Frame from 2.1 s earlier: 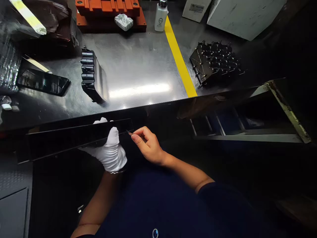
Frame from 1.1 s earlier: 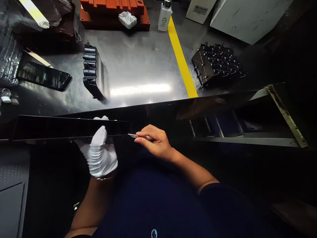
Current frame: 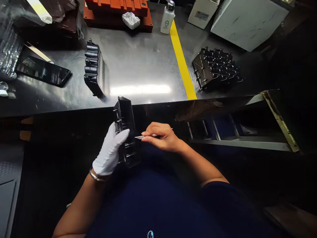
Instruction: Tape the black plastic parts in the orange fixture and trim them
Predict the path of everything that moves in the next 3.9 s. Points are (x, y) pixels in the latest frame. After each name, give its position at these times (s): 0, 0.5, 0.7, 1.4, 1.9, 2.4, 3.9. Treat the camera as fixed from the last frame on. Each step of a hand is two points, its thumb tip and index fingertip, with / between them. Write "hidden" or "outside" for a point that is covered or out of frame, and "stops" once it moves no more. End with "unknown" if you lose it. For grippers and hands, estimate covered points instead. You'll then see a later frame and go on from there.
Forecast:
black plastic housing: (126, 132) (121, 149) (118, 157) (120, 158) (130, 150) (128, 136) hidden
slim metal trimming knife: (144, 137) (152, 119) (153, 125) (147, 114) (154, 123) (153, 128) (159, 135)
right hand: (142, 140)/(143, 139) (150, 120)/(150, 120) (153, 131)/(152, 130) (148, 119)/(146, 121) (145, 122)/(150, 131) (145, 139)/(153, 129) (152, 136)/(160, 139)

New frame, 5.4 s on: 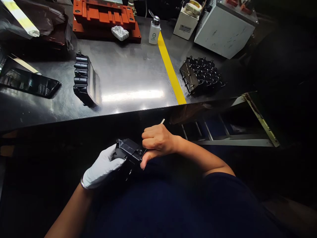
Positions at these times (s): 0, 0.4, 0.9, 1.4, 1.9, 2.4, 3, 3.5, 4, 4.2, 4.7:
black plastic housing: (129, 156) (129, 155) (123, 126) (117, 143) (120, 144) (119, 145) (116, 143) (118, 143) (121, 141) (107, 137) (119, 141)
slim metal trimming knife: (150, 142) (149, 148) (151, 128) (139, 129) (140, 136) (140, 139) (144, 157) (143, 148) (165, 130) (147, 142) (149, 138)
left hand: (126, 158)/(128, 149) (127, 156)/(129, 146) (105, 140)/(87, 133) (114, 142)/(119, 132) (117, 144)/(122, 134) (117, 143)/(122, 134) (121, 150)/(121, 135) (120, 145)/(123, 140) (115, 151)/(125, 152) (115, 145)/(114, 135) (117, 147)/(116, 139)
right hand: (139, 171)/(152, 147) (144, 164)/(156, 149) (138, 130)/(139, 129) (139, 131)/(131, 128) (138, 135)/(141, 136) (138, 141)/(141, 142) (138, 174)/(152, 161) (138, 159)/(149, 152) (149, 140)/(146, 127) (137, 144)/(135, 134) (143, 135)/(144, 139)

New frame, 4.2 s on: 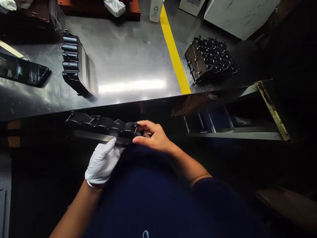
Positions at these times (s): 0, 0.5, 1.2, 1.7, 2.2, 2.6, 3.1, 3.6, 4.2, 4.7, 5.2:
black plastic housing: (104, 129) (118, 133) (117, 136) (121, 139) (125, 142) (125, 139) (113, 137) (113, 136) (119, 139) (116, 139) (115, 141)
slim metal trimming knife: (147, 134) (149, 130) (146, 139) (143, 132) (144, 127) (154, 151) (139, 112) (136, 130) (140, 134) (141, 134) (148, 121)
left hand: (113, 137)/(112, 128) (116, 139)/(115, 131) (121, 144)/(127, 139) (122, 144)/(117, 140) (117, 143)/(126, 133) (118, 142)/(125, 131) (117, 143)/(115, 129) (115, 140)/(112, 128) (117, 143)/(121, 128) (117, 145)/(118, 131) (119, 150)/(118, 138)
right hand: (136, 137)/(135, 126) (142, 127)/(144, 131) (134, 152)/(148, 141) (140, 135)/(145, 137) (135, 134)/(146, 131) (149, 147)/(155, 151) (135, 119)/(127, 118) (132, 132)/(132, 137) (140, 136)/(138, 138) (141, 136)/(138, 137) (147, 123)/(143, 127)

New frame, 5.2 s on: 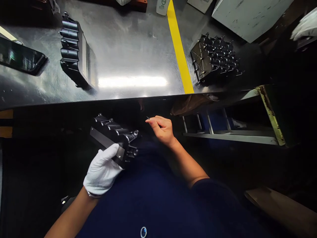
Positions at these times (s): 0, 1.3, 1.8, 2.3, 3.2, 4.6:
black plastic housing: (114, 138) (102, 136) (96, 136) (90, 135) (108, 136) (128, 143)
slim metal trimming knife: (149, 119) (143, 119) (134, 137) (141, 122) (147, 142) (152, 147)
left hand: (118, 148)/(117, 135) (114, 146)/(107, 143) unknown
right hand: (148, 122)/(144, 125) (142, 120)/(139, 125) (133, 138)/(133, 144) (137, 125)/(137, 121) (141, 150)/(150, 150) (136, 157)/(126, 135)

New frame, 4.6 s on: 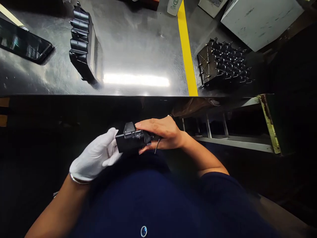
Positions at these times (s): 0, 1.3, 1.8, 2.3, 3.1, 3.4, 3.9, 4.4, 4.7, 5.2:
black plastic housing: (133, 139) (128, 151) (128, 151) (128, 150) (130, 154) (131, 152) (130, 145) (127, 144) stops
slim metal trimming knife: (157, 145) (139, 136) (141, 138) (141, 139) (144, 147) (147, 146) (145, 139) (147, 130) (145, 132) (145, 136)
left hand: (128, 132)/(131, 134) (127, 136)/(123, 141) (127, 135)/(123, 139) (126, 132)/(121, 137) (131, 138)/(126, 142) (130, 136)/(125, 139) (128, 128)/(123, 136) (124, 122)/(125, 135) (124, 122)/(125, 135) (121, 123)/(121, 132)
right hand: (140, 154)/(132, 131) (140, 136)/(141, 143) (141, 138)/(142, 144) (143, 139)/(144, 146) (142, 167)/(150, 152) (139, 161)/(157, 150) (138, 151)/(152, 146) (145, 130)/(144, 133) (142, 133)/(142, 136) (143, 139)/(143, 144)

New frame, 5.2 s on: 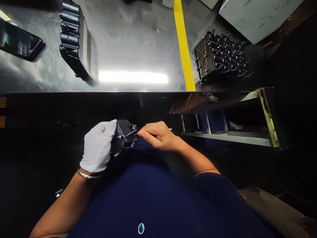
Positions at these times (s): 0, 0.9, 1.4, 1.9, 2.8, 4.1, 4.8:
black plastic housing: (122, 141) (118, 88) (83, 28) stops
slim metal trimming knife: (141, 132) (138, 100) (136, 25) (193, 71) (148, 82) (147, 91) (149, 93)
black plastic housing: (204, 58) (204, 58) (204, 58) (177, 66) (129, 109) stops
left hand: (116, 120)/(117, 129) (100, 80)/(100, 76) unknown
right hand: (139, 135)/(140, 140) (124, 97)/(130, 74) (126, 20)/(135, 13) (186, 68)/(188, 70) (138, 77)/(143, 83) (140, 91)/(147, 96) (143, 93)/(147, 97)

